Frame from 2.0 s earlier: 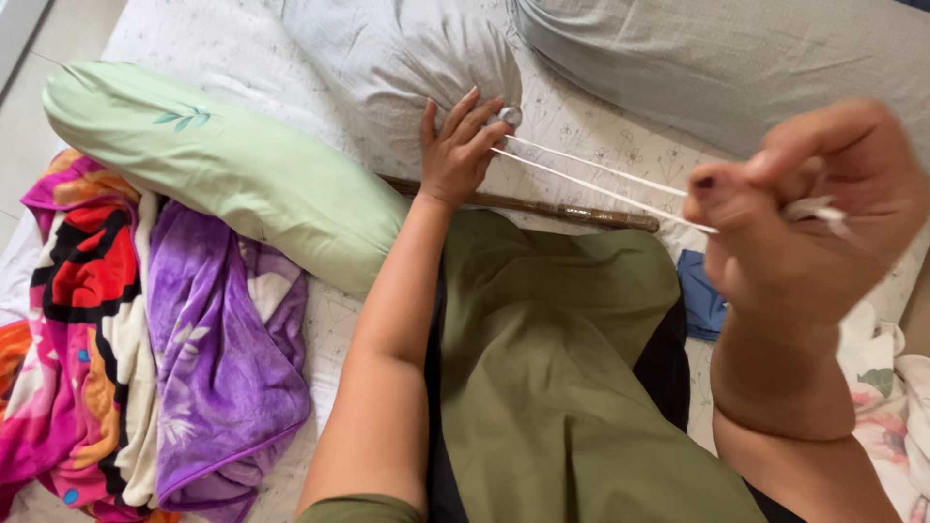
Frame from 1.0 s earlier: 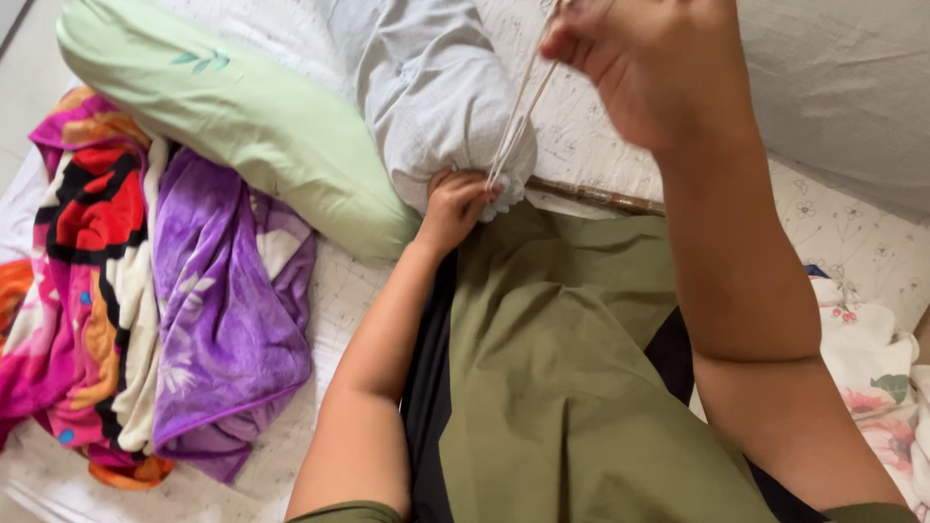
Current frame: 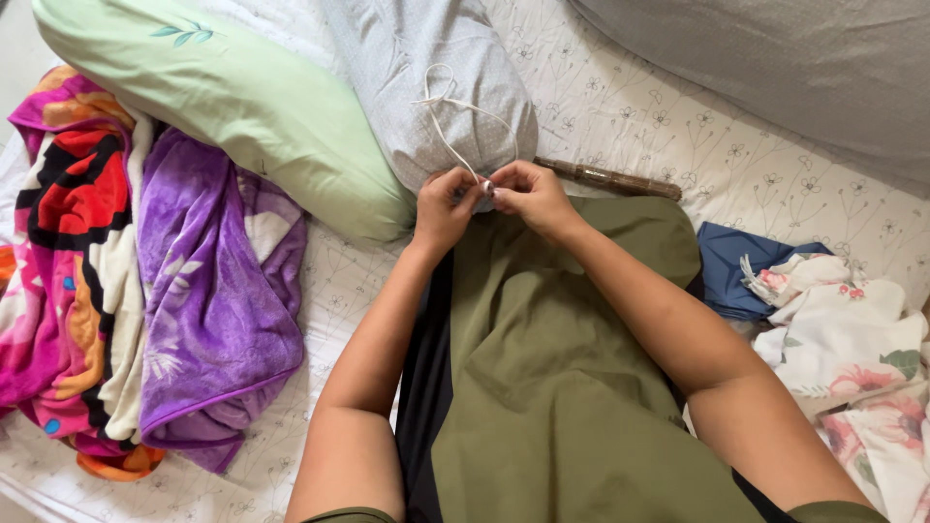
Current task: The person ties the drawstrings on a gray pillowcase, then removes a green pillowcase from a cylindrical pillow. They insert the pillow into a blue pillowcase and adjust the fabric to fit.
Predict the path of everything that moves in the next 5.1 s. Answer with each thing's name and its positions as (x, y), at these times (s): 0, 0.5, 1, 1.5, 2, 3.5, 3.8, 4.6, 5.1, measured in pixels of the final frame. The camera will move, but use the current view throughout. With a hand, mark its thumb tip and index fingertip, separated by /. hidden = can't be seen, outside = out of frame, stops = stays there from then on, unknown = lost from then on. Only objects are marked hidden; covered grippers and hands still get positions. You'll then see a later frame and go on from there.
gray bolster pillow with drawstrings: (414, 51) (417, 57) (418, 56) (418, 54) (417, 55) (421, 60) (418, 57) (425, 63) (429, 68)
left hand: (479, 186)/(478, 184) (452, 170)/(461, 182) (391, 177)/(397, 190) (386, 171)/(401, 173) (497, 174)/(505, 161) (439, 189)/(436, 199) (439, 202)/(415, 219) (518, 180)/(524, 171) (510, 170)/(504, 167)
right hand: (495, 192)/(496, 178) (535, 149)/(522, 169) (592, 113)/(594, 146) (602, 115)/(591, 128) (518, 170)/(497, 153) (551, 146)/(552, 141) (578, 136)/(591, 138) (529, 166)/(518, 140) (539, 173)/(531, 173)

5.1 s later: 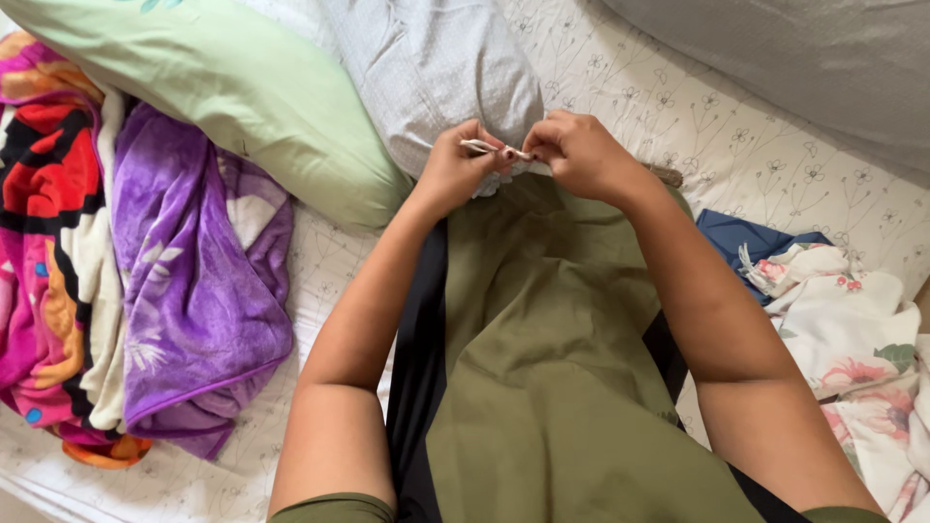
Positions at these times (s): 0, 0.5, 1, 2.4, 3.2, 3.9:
gray bolster pillow with drawstrings: (418, 41) (430, 43) (436, 48) (472, 23) outside (387, 12)
left hand: (505, 153)/(499, 150) (503, 165)/(497, 166) (480, 209)/(471, 199) (465, 110)/(437, 57) outside outside
right hand: (535, 157)/(527, 157) (524, 163)/(500, 152) (560, 149)/(559, 146) (566, 106)/(565, 103) outside (600, 86)/(565, 86)

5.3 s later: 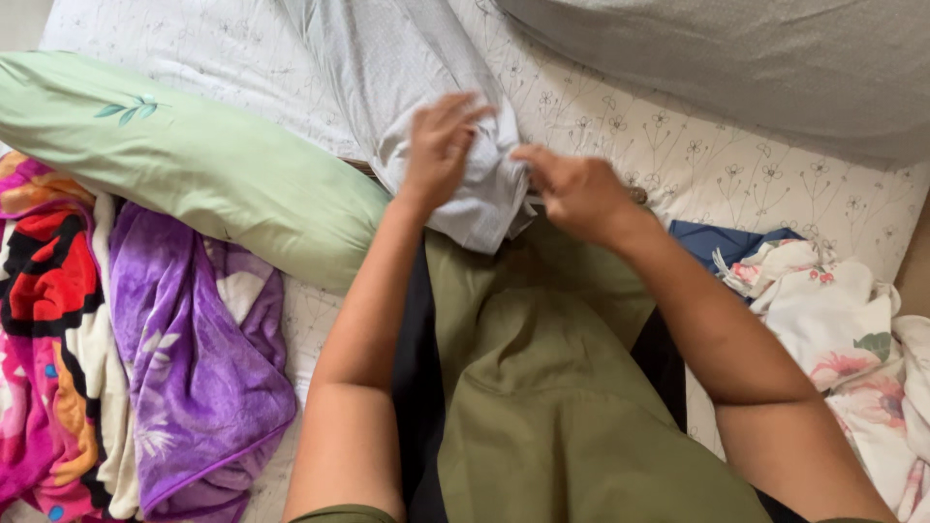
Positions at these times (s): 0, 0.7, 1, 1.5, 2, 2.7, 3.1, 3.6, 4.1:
gray bolster pillow with drawstrings: (400, 58) (399, 92) (397, 136) (381, 125) (384, 84) (388, 88) (400, 88) (395, 93) (402, 95)
left hand: (470, 132)/(474, 106) (463, 177)/(450, 115) (562, 203)/(553, 155) (493, 184)/(489, 165) (483, 158)/(492, 158) (512, 182)/(516, 166) (501, 194)/(503, 185) (428, 170)/(445, 182) (294, 176)/(318, 202)
right hand: (539, 178)/(520, 162) (604, 239)/(606, 249) (618, 222)/(619, 239) outside unknown

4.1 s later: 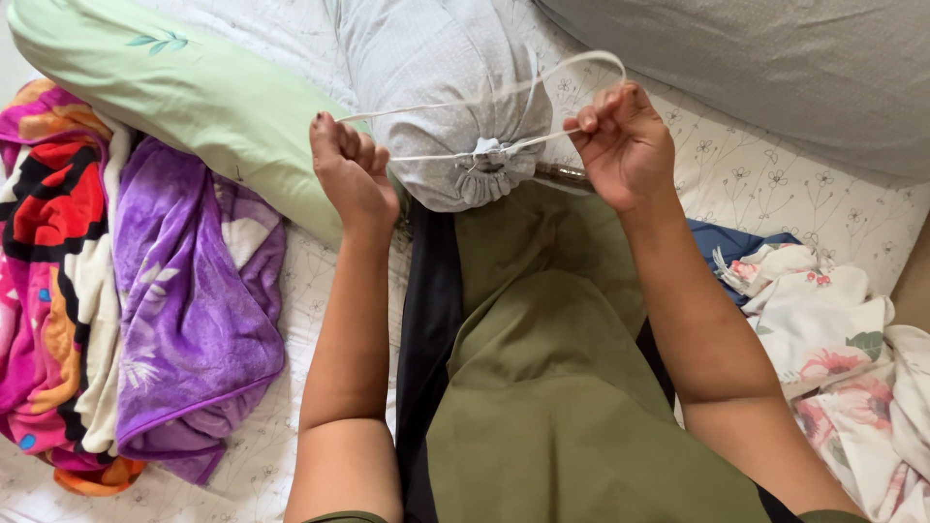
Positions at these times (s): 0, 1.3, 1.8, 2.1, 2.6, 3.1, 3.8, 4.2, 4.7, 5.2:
gray bolster pillow with drawstrings: (433, 51) (433, 48) (432, 46) (435, 47) (429, 40) (430, 33) (424, 31) (427, 32) (437, 44) (439, 46)
left hand: (320, 118)/(339, 147) (510, 118)/(524, 117) (511, 121)/(491, 119) (427, 125)/(416, 154) (396, 124)/(401, 110) (544, 103)/(546, 110) (528, 118)/(525, 119) (505, 133)/(507, 134) (509, 173)/(496, 165) (525, 195)/(532, 159)
right hand: (630, 87)/(617, 102) (520, 137)/(529, 123) (554, 110)/(544, 110) (609, 90)/(608, 88) (619, 97)/(630, 85) (566, 103)/(555, 73) (543, 115)/(525, 104) (578, 119)/(577, 126) (605, 129)/(602, 133) (563, 137)/(560, 145)

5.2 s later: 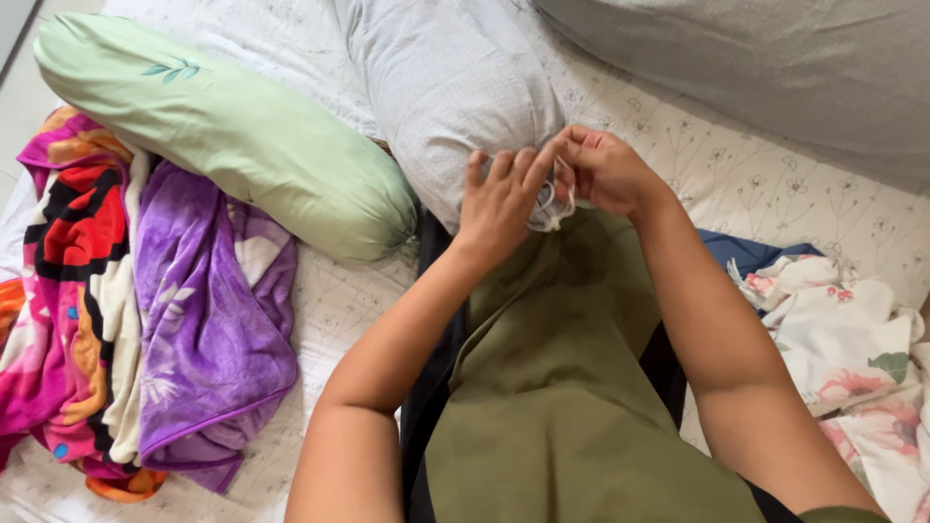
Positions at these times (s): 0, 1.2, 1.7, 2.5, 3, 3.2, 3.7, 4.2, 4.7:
gray bolster pillow with drawstrings: (440, 58) (377, 59) (422, 39) (502, 4) outside (555, 9) outside outside outside
brown stick broom: hidden outside outside (489, 8) (456, 132) (444, 148) (437, 141) stops
left hand: (531, 203)/(535, 166) (530, 237)/(524, 228) (547, 245)/(543, 196) (589, 142)/(594, 138) (469, 121)/(430, 116) (482, 126)/(443, 111) (464, 70)/(442, 59) outside outside
right hand: (569, 142)/(566, 150) outside (600, 41)/(605, 38) (556, 83)/(578, 47) (540, 138)/(569, 82) (574, 145)/(595, 80) (726, 20)/outside unknown

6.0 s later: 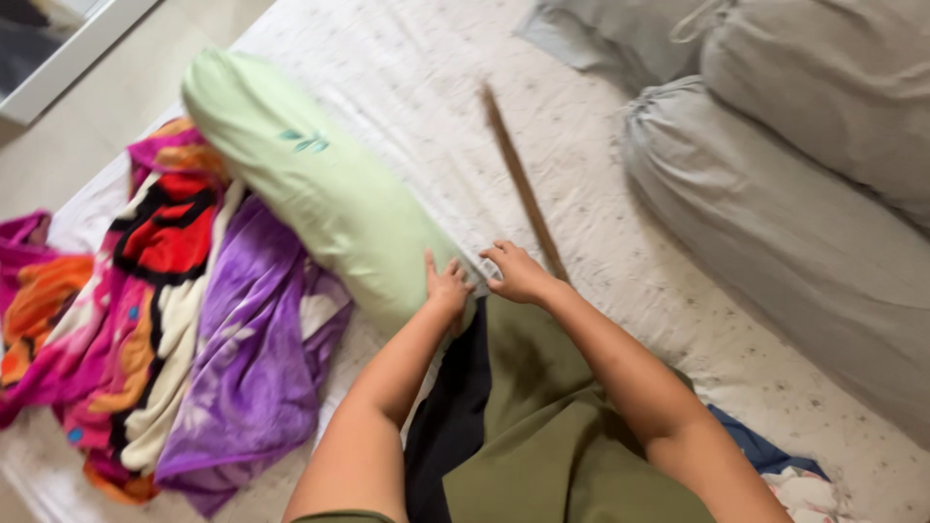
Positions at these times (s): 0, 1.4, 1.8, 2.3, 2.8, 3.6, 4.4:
green bolster pillow with leaf print: (331, 192) outside (861, 263) outside (918, 200) (752, 152) (737, 190)
left hand: (459, 327)/(474, 283) (694, 314)/(712, 285) (684, 315)/(698, 303) (709, 320)/(725, 306) (741, 288)/(734, 293) (744, 282)/(745, 287) (753, 305)/(753, 290)
right hand: (493, 285)/(485, 254) (740, 326)/(752, 303) (735, 332)/(730, 320) (768, 320)/(767, 315) (749, 302)/(760, 301) (758, 298)/(769, 297) (766, 304)/(777, 301)

